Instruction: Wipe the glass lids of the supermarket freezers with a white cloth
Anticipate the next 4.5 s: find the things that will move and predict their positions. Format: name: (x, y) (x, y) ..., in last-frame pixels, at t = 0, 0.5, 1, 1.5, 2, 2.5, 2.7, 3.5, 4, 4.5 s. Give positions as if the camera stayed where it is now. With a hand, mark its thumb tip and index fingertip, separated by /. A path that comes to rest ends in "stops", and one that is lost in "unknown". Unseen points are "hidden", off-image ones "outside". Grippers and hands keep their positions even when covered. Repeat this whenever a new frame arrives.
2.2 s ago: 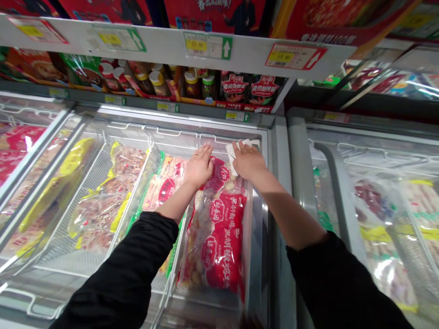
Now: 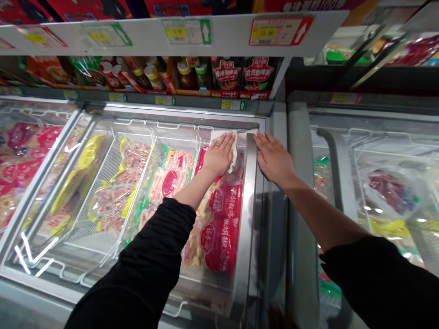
white cloth: (226, 146) (230, 151) (226, 153) (232, 149) (227, 164) (221, 175) (218, 181) (220, 197) (207, 211) (207, 213)
left hand: (230, 151)/(234, 136) (237, 156)/(241, 142) (232, 159)/(237, 143) (238, 155)/(243, 141) (235, 173)/(244, 158) (228, 183)/(233, 166) (224, 188)/(230, 172) (227, 206)/(233, 188) (217, 223)/(220, 202) (216, 223)/(216, 202)
right hand: (260, 152)/(254, 136) (258, 152)/(250, 137) (260, 153)/(249, 138) (261, 152)/(251, 139) (260, 151)/(251, 139) (262, 153)/(259, 137) (257, 178)/(256, 160) (265, 193)/(269, 172) (258, 251)/(258, 222) (255, 250)/(254, 224)

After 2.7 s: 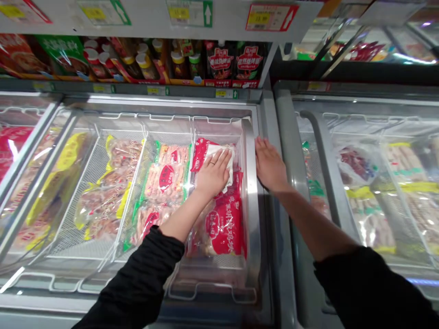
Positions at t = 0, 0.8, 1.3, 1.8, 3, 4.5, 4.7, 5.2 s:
white cloth: (220, 164) (224, 178) (214, 192) (214, 194) (223, 187) (214, 165) (225, 195) (233, 202)
left hand: (228, 169)/(231, 154) (232, 185)/(236, 168) (225, 201)/(225, 182) (223, 202)/(221, 183) (229, 200)/(234, 182) (225, 172)/(223, 156) (233, 210)/(237, 191) (239, 217)/(247, 198)
right hand: (257, 155)/(254, 140) (265, 168)/(266, 150) (266, 219)/(263, 192) (263, 219)/(259, 197) (264, 184)/(264, 162) stops

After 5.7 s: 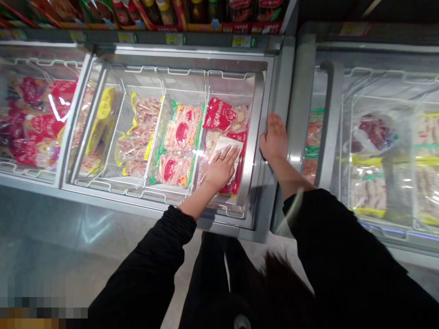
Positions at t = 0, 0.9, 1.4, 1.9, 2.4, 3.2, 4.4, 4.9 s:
white cloth: (228, 154) (217, 185) (212, 190) (221, 178) (222, 173) (212, 195) (188, 203) (198, 207)
left hand: (231, 166)/(242, 149) (217, 199)/(229, 186) (212, 206)/(221, 192) (222, 194)/(232, 180) (226, 188)/(234, 173) (207, 216)/(219, 203) (198, 224)/(201, 207) (209, 228)/(209, 210)
right hand: (267, 133)/(271, 115) (256, 181)/(254, 161) (255, 185)/(252, 163) (245, 200)/(249, 176) (241, 199)/(247, 178) (244, 222)/(245, 199) (242, 231)/(241, 207) (249, 240)/(246, 215)

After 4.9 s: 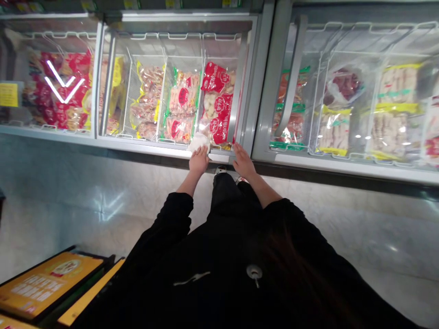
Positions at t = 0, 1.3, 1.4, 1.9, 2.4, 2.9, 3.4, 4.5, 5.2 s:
white cloth: (200, 143) (204, 148) (213, 148) (218, 151) (230, 147) (232, 144) (232, 143) (239, 149) (245, 133)
left hand: (208, 156)/(207, 147) (203, 168)/(208, 156) (208, 169)/(217, 158) (211, 168)/(221, 159) (229, 162)/(239, 154) (236, 160)/(243, 149) (236, 159)/(241, 150) (237, 165)/(243, 156) (248, 149)/(254, 138)
right hand: (235, 161)/(234, 144) (218, 166)/(217, 151) (220, 165)/(217, 150) (229, 165)/(229, 150) (245, 159)/(245, 143) (251, 146)/(248, 132) (254, 146)/(248, 135) (253, 166)/(249, 150) (257, 147)/(253, 134)

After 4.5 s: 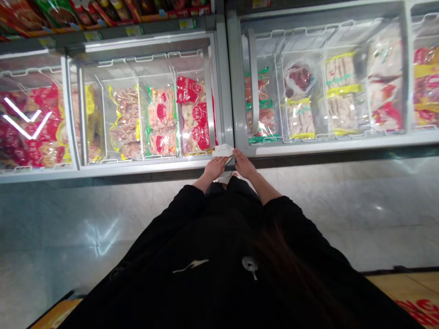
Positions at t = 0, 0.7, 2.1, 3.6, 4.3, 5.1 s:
white cloth: (223, 152) (225, 136) (216, 127) (217, 112) (215, 99) (215, 86)
left hand: (224, 167)/(228, 158) (231, 150)/(234, 139) (203, 127)/(209, 120) (204, 111)/(209, 101) (205, 104)/(210, 95) (203, 85)/(208, 74)
right hand: (238, 164)/(232, 151) (238, 147)/(232, 136) (217, 136)/(212, 129) (218, 119)/(214, 113) (216, 102)/(213, 97) (215, 91)/(211, 88)

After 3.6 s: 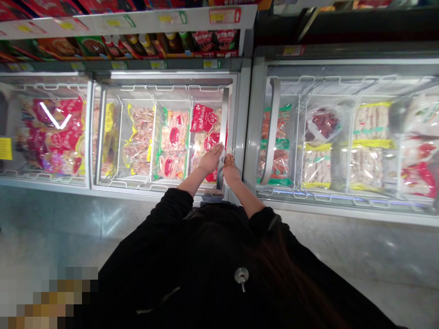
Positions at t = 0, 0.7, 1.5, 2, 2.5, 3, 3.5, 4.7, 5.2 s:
white cloth: (228, 158) (229, 144) (231, 132) (233, 114) (232, 111) (232, 104) (231, 99) (233, 100) (231, 146)
left hand: (215, 158)/(223, 147) (217, 151)/(224, 140) (219, 131)/(225, 120) (218, 126)/(226, 117) (218, 117)/(226, 105) (217, 113)/(226, 101) (216, 113)/(227, 101) (220, 112)/(229, 102) (217, 144)/(224, 136)
right hand: (228, 167)/(225, 157) (230, 150)/(227, 140) (230, 138)/(227, 131) (231, 123)/(228, 117) (231, 121)/(228, 115) (232, 114)/(229, 110) (232, 100)/(231, 95) (232, 105)/(231, 100) (234, 151)/(229, 140)

